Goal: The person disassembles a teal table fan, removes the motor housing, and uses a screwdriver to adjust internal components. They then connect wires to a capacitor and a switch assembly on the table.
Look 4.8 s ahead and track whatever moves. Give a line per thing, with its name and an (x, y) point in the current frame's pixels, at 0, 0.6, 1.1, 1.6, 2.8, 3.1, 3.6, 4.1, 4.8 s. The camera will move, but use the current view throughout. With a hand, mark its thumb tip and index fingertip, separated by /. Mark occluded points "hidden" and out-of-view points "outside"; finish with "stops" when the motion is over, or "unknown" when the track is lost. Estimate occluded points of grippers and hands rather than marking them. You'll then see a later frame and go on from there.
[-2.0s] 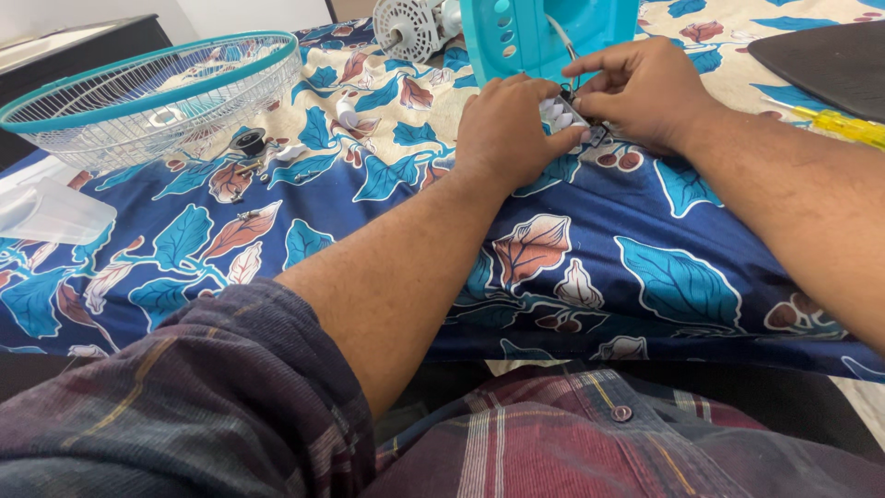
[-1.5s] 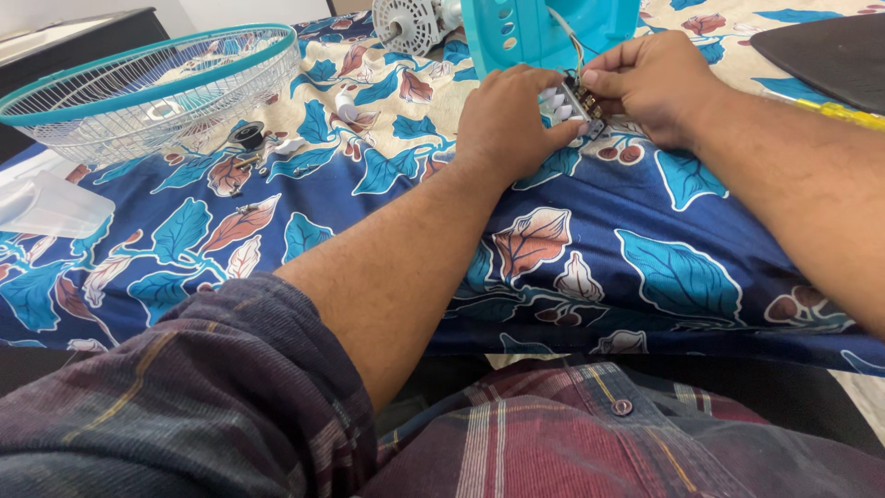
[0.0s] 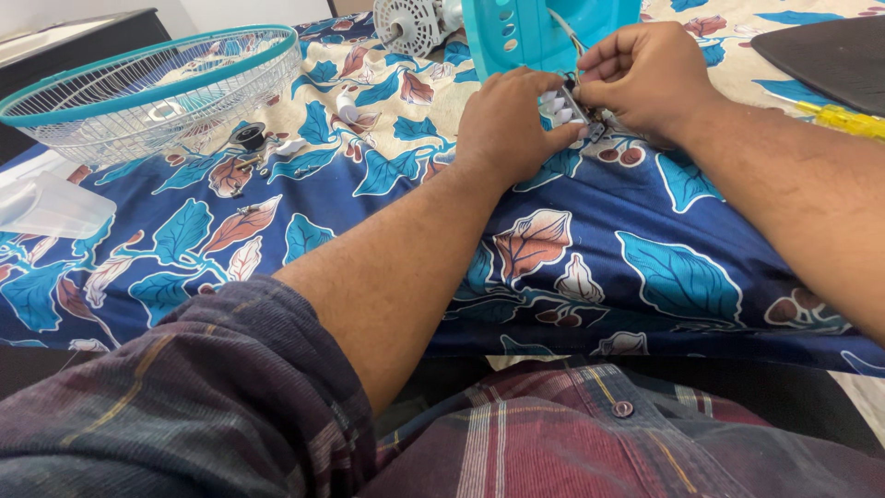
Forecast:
left hand: (581, 131)/(558, 79) (575, 127)/(556, 71) (577, 128)/(556, 75) (576, 127)/(552, 79) (569, 126)/(537, 84) (560, 127)/(531, 101) (569, 99)/(561, 96) (563, 101)/(557, 99) (565, 130)/(532, 103)
right hand: (582, 92)/(588, 72) (577, 79)/(585, 58) (578, 84)/(589, 61) (577, 81)/(582, 63) (600, 90)/(595, 89) (597, 70)/(596, 79) (589, 65)/(587, 79) (577, 79)/(577, 95) (585, 91)/(585, 91)

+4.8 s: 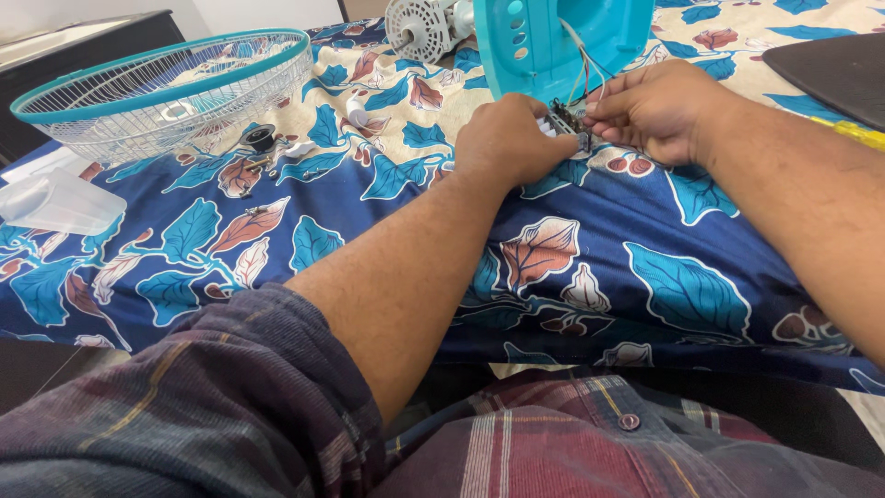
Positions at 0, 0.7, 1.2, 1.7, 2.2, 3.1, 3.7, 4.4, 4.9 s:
push-button switch assembly: (561, 125) (562, 121) (563, 123) (548, 121) (524, 135) (537, 138) stops
bundle of thin coloured wires: (586, 59) (585, 60) (586, 62) (575, 63) (554, 78) (556, 75) stops
left hand: (573, 144)/(540, 116) (568, 146)/(546, 109) (568, 144)/(544, 104) (549, 146)/(529, 104) (521, 150)/(510, 125) (533, 137)/(531, 126) stops
right hand: (593, 105)/(592, 105) (595, 98)/(591, 99) (595, 102)/(590, 101) (577, 100)/(573, 102) (547, 112)/(545, 120) (541, 113)/(545, 120) (542, 119)/(541, 115) (547, 113)/(544, 108) (540, 116)/(544, 114)

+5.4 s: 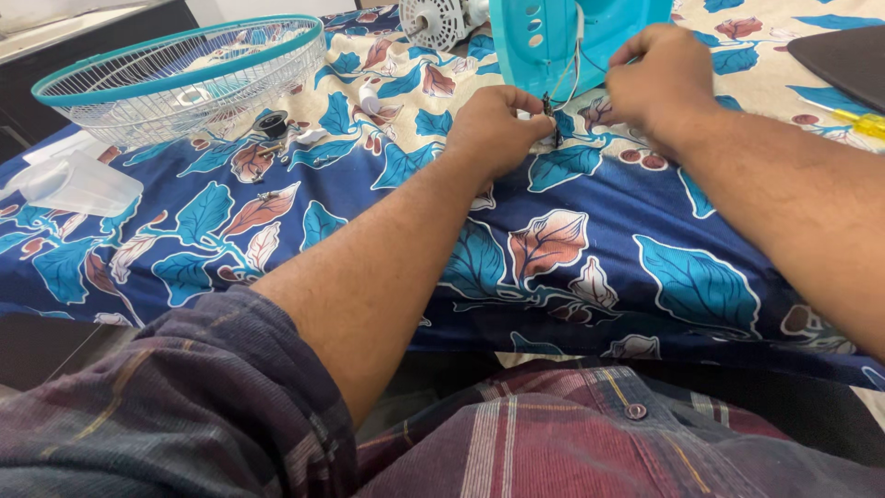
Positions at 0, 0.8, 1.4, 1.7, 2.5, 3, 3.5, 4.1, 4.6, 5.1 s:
push-button switch assembly: (548, 120) (552, 115) (554, 116) (555, 118) (571, 109) (559, 117) (566, 118) (571, 115) stops
bundle of thin coloured wires: (578, 51) (590, 51) (590, 51) (590, 53) (592, 56) (590, 60) (598, 52) (607, 45) stops
left hand: (550, 127)/(535, 115) (559, 128)/(528, 106) (564, 134)/(529, 113) (565, 133)/(528, 114) (577, 123)/(543, 102) (574, 141)/(538, 94) (580, 142)/(571, 80) (566, 139)/(583, 88) (577, 140)/(573, 85) (582, 134)/(568, 78)
right hand: (622, 77)/(618, 69) (621, 62)/(613, 79) (641, 96)/(645, 78) (596, 92)/(606, 86) (610, 85)/(621, 92) (601, 111)/(599, 115) (603, 93)/(594, 94) (602, 82)/(604, 90) (598, 86)/(597, 90) (595, 89)/(598, 91)

